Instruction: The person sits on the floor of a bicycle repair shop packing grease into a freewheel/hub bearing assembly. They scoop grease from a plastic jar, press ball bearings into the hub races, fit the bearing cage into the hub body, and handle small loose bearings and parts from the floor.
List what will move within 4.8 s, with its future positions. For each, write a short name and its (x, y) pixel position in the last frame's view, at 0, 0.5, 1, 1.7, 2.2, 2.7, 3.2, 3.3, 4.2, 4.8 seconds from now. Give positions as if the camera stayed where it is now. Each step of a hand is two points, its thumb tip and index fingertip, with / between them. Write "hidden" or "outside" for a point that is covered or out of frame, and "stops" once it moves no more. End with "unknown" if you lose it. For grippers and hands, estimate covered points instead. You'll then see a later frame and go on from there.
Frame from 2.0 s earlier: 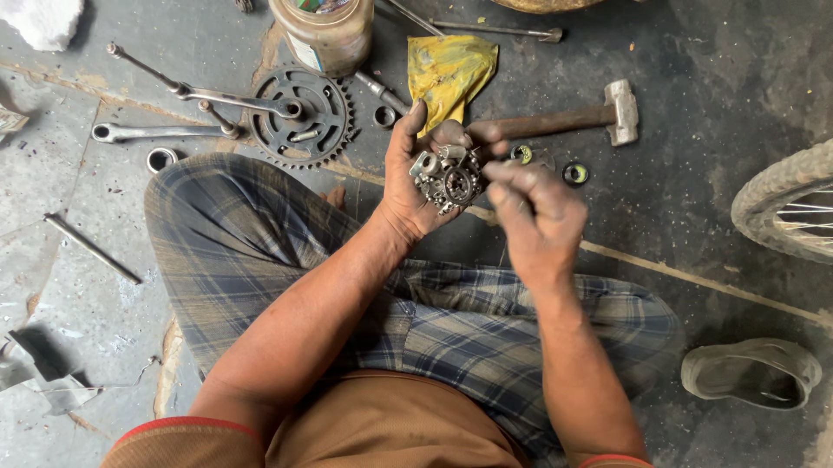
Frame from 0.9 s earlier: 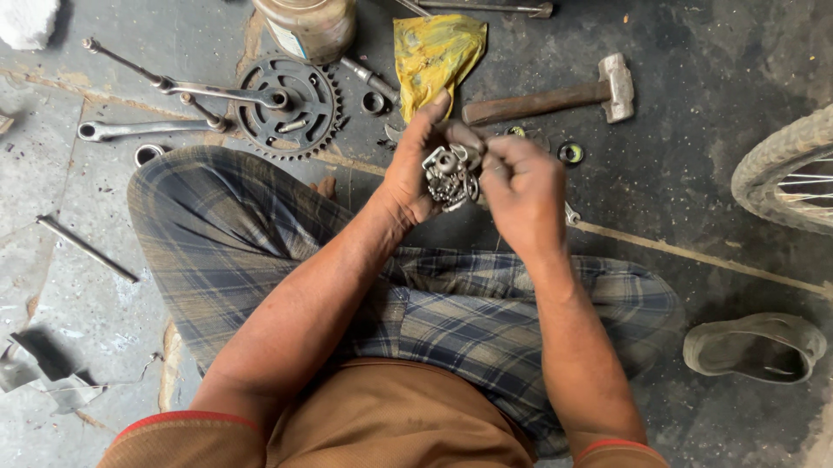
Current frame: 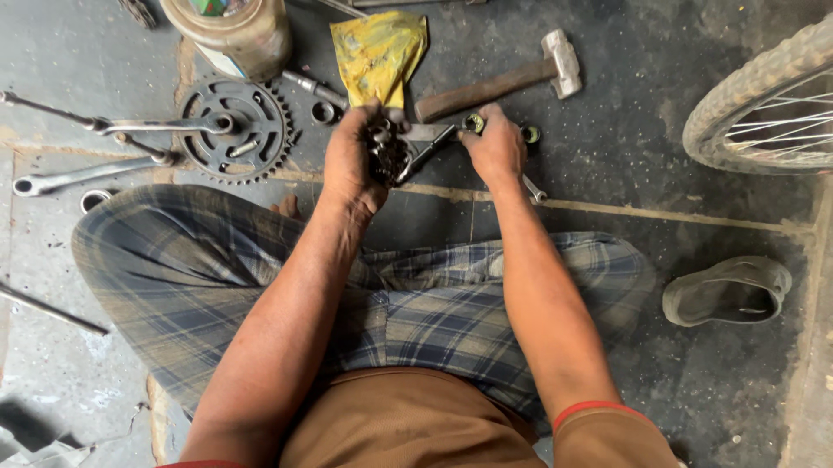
clump of small metal parts and bearings: (387, 152) (407, 206) (413, 174) (370, 190) (371, 189) (357, 198) (341, 170) (339, 168) (318, 157) (311, 155)
greased bearing cup: (474, 124) (437, 157) (429, 133) (392, 141) (394, 144) (386, 159) (368, 124) (364, 123) (345, 106) (341, 108)
few loose steel ball bearings: hidden hidden (551, 135) (418, 154) hidden hidden hidden hidden hidden hidden
left hand: (374, 104)/(391, 103) (418, 161)/(427, 166) (418, 135)/(425, 136) (380, 152)/(381, 149) (381, 151)/(384, 147) (372, 161)/(375, 166) (342, 123)/(352, 126) (339, 122)/(352, 125) (301, 103)/(322, 105) (297, 105)/(321, 106)
right hand: (460, 132)/(481, 111) (439, 182)/(438, 146) (611, 102)/(593, 96) (491, 115)/(412, 82) (466, 104)/(394, 89) (453, 109)/(367, 107) (392, 115)/(379, 107) (377, 120)/(371, 111) (340, 133)/(344, 114) (338, 137)/(337, 115)

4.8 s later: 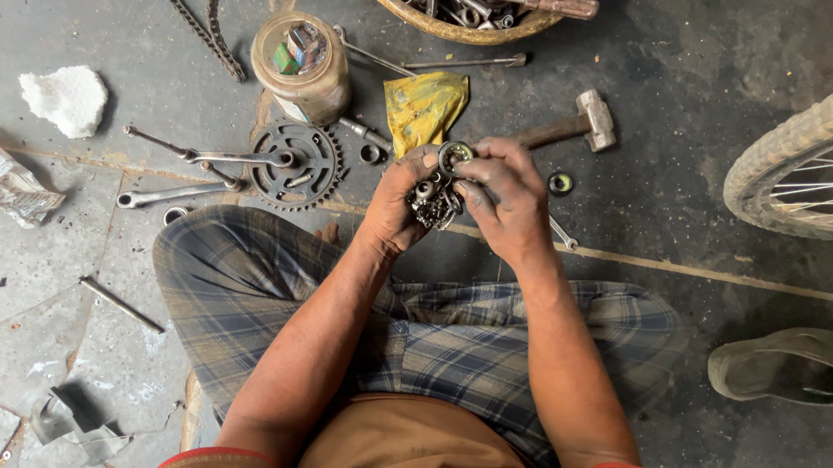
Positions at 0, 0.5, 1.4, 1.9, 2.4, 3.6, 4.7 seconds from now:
clump of small metal parts and bearings: (433, 202) (437, 201) (450, 197) (443, 192) (422, 204) (441, 158) (440, 141)
greased bearing cup: (456, 159) (462, 155) (473, 145) (561, 132) (517, 161) hidden hidden
left hand: (430, 156)/(447, 158) (437, 156)/(454, 154) (449, 155)/(468, 145) (419, 136)/(479, 131) (367, 137)/(462, 123) (407, 132)/(442, 137) (430, 143)/(435, 122)
right hand: (462, 187)/(469, 168) (453, 178)/(483, 134) (467, 166)/(482, 142) (545, 137)/(583, 98) (511, 155)/(537, 129) (476, 152)/(471, 142) (457, 155)/(462, 147)

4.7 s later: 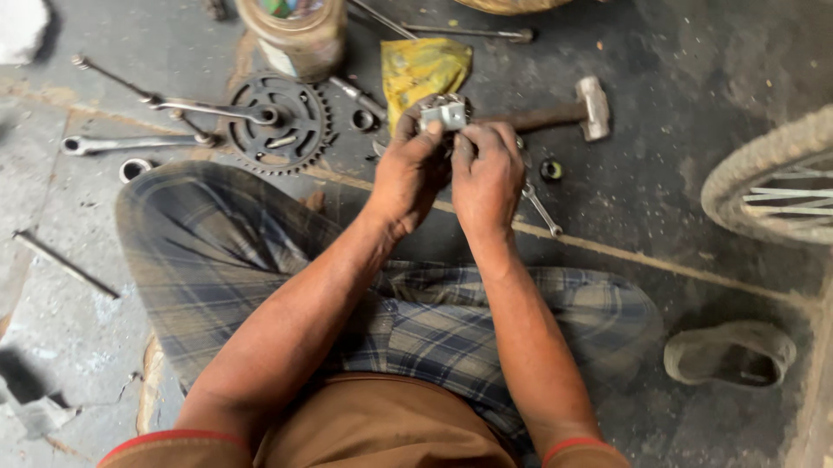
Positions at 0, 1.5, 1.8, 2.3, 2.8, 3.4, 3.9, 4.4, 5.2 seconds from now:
clump of small metal parts and bearings: (444, 120) (454, 100) (457, 101) (458, 94) (453, 87) (465, 91) (462, 88) (471, 102) (443, 146)
left hand: (434, 121)/(440, 98) (419, 92)/(448, 92) (422, 95)/(458, 86) (423, 93)/(456, 86) (419, 85)/(459, 76) (446, 99)/(461, 78) (438, 97)/(456, 73) (449, 114)/(464, 69) (397, 57)/(499, 65)
right hand: (461, 138)/(467, 130) (463, 134)/(468, 121) (471, 131)/(487, 121) (474, 132)/(481, 113) (471, 132)/(474, 117) (483, 122)/(492, 112) (488, 117)/(498, 104) (486, 122)/(486, 125) (530, 136)/(511, 107)

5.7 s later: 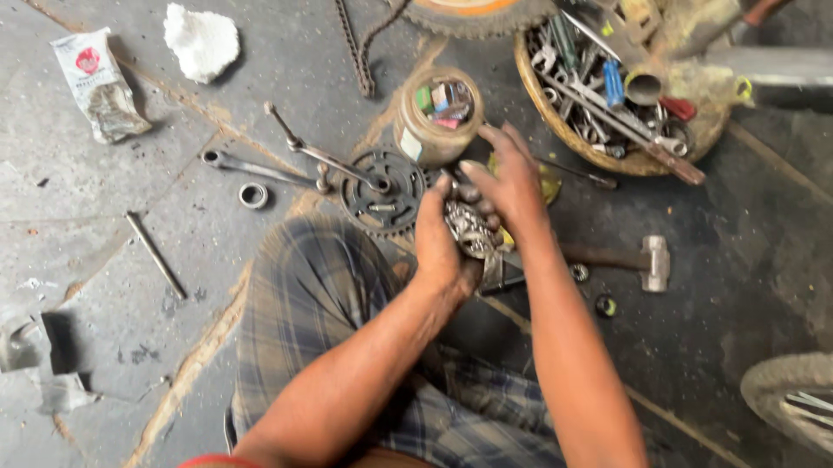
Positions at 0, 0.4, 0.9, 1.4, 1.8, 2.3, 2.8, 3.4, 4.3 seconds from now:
clump of small metal parts and bearings: (470, 230) (492, 246) (511, 247) (442, 112) (440, 166) (428, 163) (416, 154) stops
plastic jar of spare parts: (437, 117) (439, 119) (449, 120) (471, 143) (484, 164) (476, 162) stops
left hand: (443, 178)/(471, 194) (471, 192)/(494, 208) (494, 187)/(442, 151) (471, 63)/(474, 79) (476, 148)/(480, 135) (466, 144)/(472, 138) (451, 134)/(458, 133) stops
right hand: (469, 169)/(484, 133) (443, 173)/(455, 146) (450, 207)/(467, 178) (447, 193)/(460, 169) (475, 209)/(483, 194) (467, 159)/(463, 149) (471, 185)/(472, 171) (457, 189)/(455, 182) (452, 193)/(450, 195)

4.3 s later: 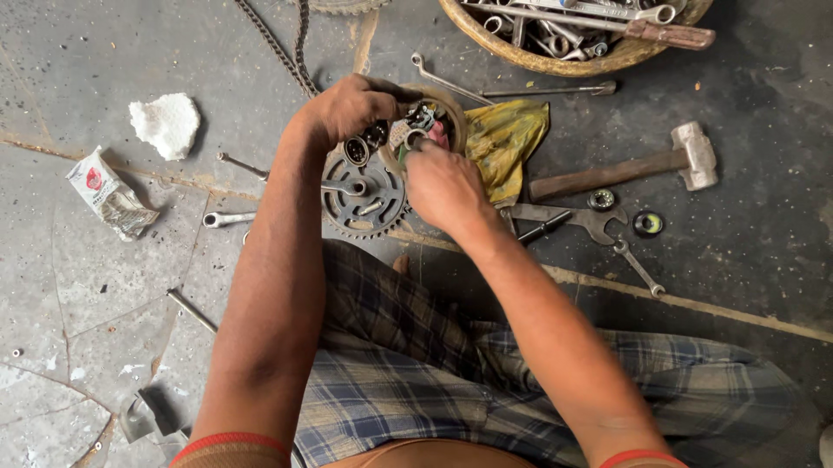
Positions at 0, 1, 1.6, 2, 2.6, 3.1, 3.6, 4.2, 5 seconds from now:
clump of small metal parts and bearings: (364, 143) (370, 144) (376, 137) (367, 141) (363, 145) (369, 144) (360, 136) (382, 144) (426, 176)
plastic jar of spare parts: (422, 131) (405, 134) (402, 137) (414, 145) (428, 146) (419, 147) (410, 137) (449, 136) (509, 111)
small round metal cone nut: hidden hidden (495, 157) (536, 193) hidden hidden hidden hidden hidden
left hand: (393, 113)/(409, 103) (394, 113)/(408, 99) (399, 108)/(400, 112) (394, 114)/(406, 108) (392, 118)/(408, 112) (400, 120)/(411, 116) (386, 99)/(402, 91) (410, 117)/(421, 122) (508, 148)/(513, 114)
right hand: (419, 171)/(420, 173) (419, 114)/(421, 126) (504, 156)/(494, 152) (546, 189)/(529, 186) (452, 154)/(455, 122) (448, 174)/(467, 138) (387, 162)/(433, 85) (470, 135)/(508, 91) (548, 119)/(529, 89)

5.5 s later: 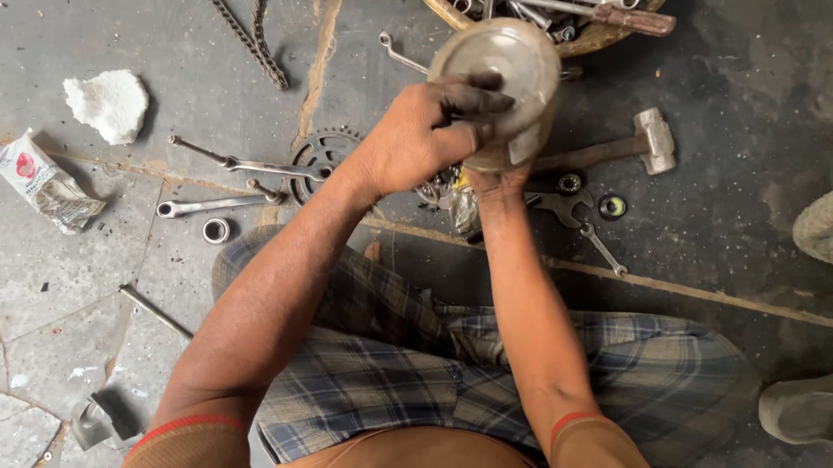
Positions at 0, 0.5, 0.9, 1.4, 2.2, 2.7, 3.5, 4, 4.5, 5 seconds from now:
clump of small metal parts and bearings: (436, 186) (409, 148) (418, 146) (392, 145) (402, 76) (413, 81) (429, 89) stops
plastic jar of spare parts: (497, 91) (490, 92) (489, 97) (457, 103) (422, 103) stops
handful of parts with green box and pink piece: hidden (535, 133) (548, 130) (535, 117) (532, 94) (554, 178) (550, 187) (568, 194) (509, 209) (515, 210)
small silver bolt: hidden hidden (550, 133) (538, 122) (544, 91) (564, 176) (554, 170) hidden hidden hidden
left hand: (476, 135)/(501, 104) (433, 101)/(447, 72) (437, 101)/(430, 65) (419, 117)/(416, 118) (397, 9)/(400, 30) (474, 100)/(473, 61) (552, 196)/(543, 135) (534, 188)/(540, 178) (494, 149)/(535, 146) (501, 151)/(556, 156)
right hand: (537, 112)/(499, 82) (555, 115)/(529, 94) (596, 119)/(574, 85) (580, 103)/(561, 71) (568, 72)/(545, 56) (608, 142)/(561, 137) (596, 166)/(564, 146) (638, 164)/(592, 143) (632, 226)/(551, 165) (622, 255)/(539, 133)

